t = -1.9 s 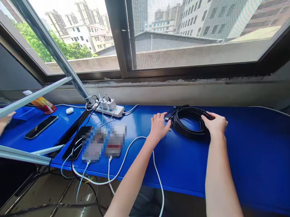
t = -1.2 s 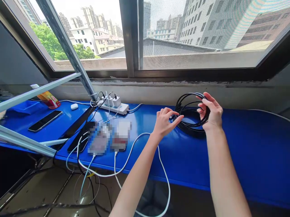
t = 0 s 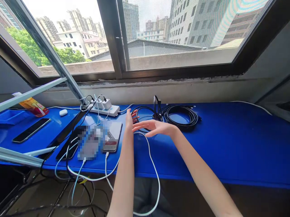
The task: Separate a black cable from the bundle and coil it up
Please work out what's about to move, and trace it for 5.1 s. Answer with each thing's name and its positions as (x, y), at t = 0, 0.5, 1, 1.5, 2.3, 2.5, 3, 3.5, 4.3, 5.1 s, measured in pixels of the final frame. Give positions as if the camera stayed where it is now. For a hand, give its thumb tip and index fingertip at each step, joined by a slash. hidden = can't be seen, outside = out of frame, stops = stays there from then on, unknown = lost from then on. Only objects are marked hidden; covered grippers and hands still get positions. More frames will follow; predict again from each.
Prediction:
short black cable: (147, 115) (146, 119) (142, 113) (142, 109) (144, 96) (148, 87) (170, 114) (177, 76) (171, 77) (155, 82)
left hand: (130, 109)/(138, 109) (131, 110)/(135, 110) (128, 107)/(131, 107) (128, 104)/(128, 100) (126, 108)/(125, 103) (127, 109)/(127, 105) (134, 102)/(138, 106) (118, 60)/(126, 62) (134, 72)/(126, 71) (141, 62)/(153, 67)
right hand: (146, 138)/(131, 129) (159, 115)/(149, 107) (142, 125)/(141, 125) (140, 124)/(138, 121) (150, 74)/(145, 74) (179, 42)/(162, 46) (241, 25)/(219, 36) (231, 37)/(207, 43) (186, 54)/(183, 44) (151, 79)/(149, 71)

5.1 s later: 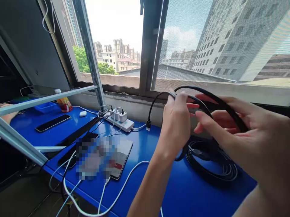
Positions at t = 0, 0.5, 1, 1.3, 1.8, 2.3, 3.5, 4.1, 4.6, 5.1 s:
short black cable: (197, 115) (221, 115) (235, 111) (237, 115) (195, 117) (238, 116) (202, 121) (211, 118) (229, 106) (203, 100)
left hand: (182, 88)/(195, 96) (174, 87)/(184, 113) (202, 95)/(201, 117) (204, 87)/(182, 121) (185, 74)/(187, 106) (208, 92)/(186, 73) (202, 101)/(177, 114) (185, 107)/(184, 118) (208, 110)/(218, 129) (193, 90)/(183, 101)

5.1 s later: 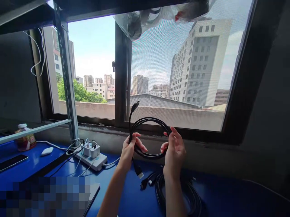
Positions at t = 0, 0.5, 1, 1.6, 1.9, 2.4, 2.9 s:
short black cable: (150, 137) (142, 147) (141, 151) (132, 144) (129, 143) (132, 144) (129, 146)
left hand: (138, 131)/(140, 136) (134, 134)/(135, 134) (135, 135)/(137, 144) (124, 132)/(116, 143) (123, 132)/(113, 145) (121, 129)/(115, 145) (118, 130)/(110, 146)
right hand: (171, 130)/(168, 127) (147, 134)/(148, 128) (149, 134)/(149, 134) (141, 135)/(149, 129) (139, 137)/(145, 129) (141, 134)/(148, 130) (136, 136)/(141, 147)

